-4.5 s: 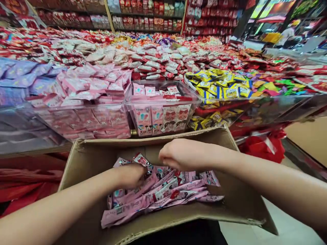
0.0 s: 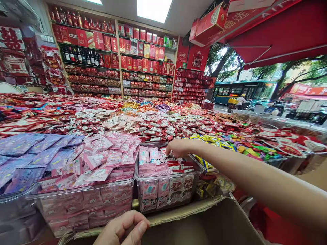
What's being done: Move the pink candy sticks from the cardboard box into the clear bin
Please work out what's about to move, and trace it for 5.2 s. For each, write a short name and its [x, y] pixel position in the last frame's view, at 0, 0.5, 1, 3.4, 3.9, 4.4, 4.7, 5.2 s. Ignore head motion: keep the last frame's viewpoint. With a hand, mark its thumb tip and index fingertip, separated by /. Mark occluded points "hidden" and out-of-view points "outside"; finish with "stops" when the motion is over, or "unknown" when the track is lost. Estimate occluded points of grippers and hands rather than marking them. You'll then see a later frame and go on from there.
pink Mickey candy stick: hidden hidden outside hidden hidden [150, 238] outside [173, 235]
right hand: [176, 154]/[167, 157] outside outside [187, 155]/[182, 156] [185, 160]/[176, 164] [185, 161]/[180, 164] [174, 201]/[165, 191] [202, 235]/[190, 231]

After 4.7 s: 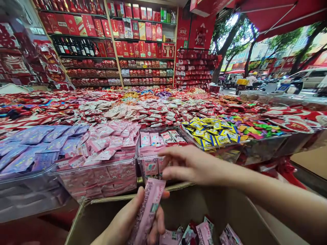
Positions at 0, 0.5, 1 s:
pink Mickey candy stick: [147, 212] [167, 198] [165, 194]
left hand: [147, 187]/[167, 212] [154, 189]/[150, 180] [155, 188]/[147, 178]
right hand: [167, 172]/[160, 166] [191, 197]/[180, 193] [185, 197]/[180, 188]

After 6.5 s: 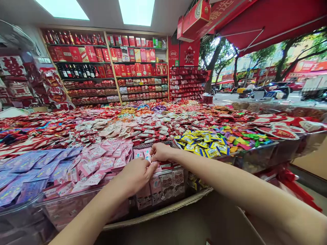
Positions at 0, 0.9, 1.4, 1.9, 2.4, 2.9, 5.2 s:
white and red candy stick: hidden hidden [168, 240] [158, 235] [161, 155] stops
left hand: [157, 163]/[152, 175] [161, 244]/[177, 241] [158, 229]/[153, 201] [152, 223]/[148, 206] [146, 210]/[147, 208] [146, 215]/[147, 214] [148, 234]/[150, 235]
right hand: [152, 163]/[151, 158] outside [181, 227]/[181, 232] outside/[170, 240] [165, 149]/[165, 152] [169, 157]/[166, 159] outside

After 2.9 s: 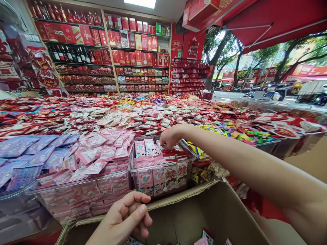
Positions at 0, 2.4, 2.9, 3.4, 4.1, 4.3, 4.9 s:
pink Mickey candy stick: hidden hidden outside outside [165, 217] [165, 213] [168, 129]
left hand: [151, 204]/[151, 203] [153, 223]/[153, 223] [152, 215]/[156, 213] [158, 229]/[156, 235] [154, 215]/[149, 193] [152, 209]/[143, 184] [140, 201]/[140, 193]
right hand: [172, 148]/[168, 150] outside outside [161, 241]/[167, 235] outside/[171, 204] [182, 224]/[176, 206] [175, 114]/[177, 112]

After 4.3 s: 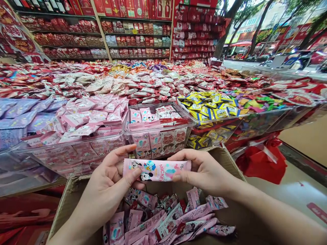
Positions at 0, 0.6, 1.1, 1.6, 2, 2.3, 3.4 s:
pink Mickey candy stick: [157, 170] [159, 76] [150, 100] [154, 102] [151, 110] [151, 110] [154, 110]
left hand: [143, 167]/[135, 147] [129, 160]/[131, 153] [151, 112]/[149, 111] [147, 121]/[145, 120] [148, 120]/[149, 114] [152, 118]/[150, 114] [150, 121]/[151, 116]
right hand: [173, 178]/[169, 165] [172, 63]/[174, 61] [151, 86]/[147, 85] [155, 90]/[150, 90] [150, 106]/[150, 105] [156, 116]/[153, 110] [161, 116]/[159, 114]

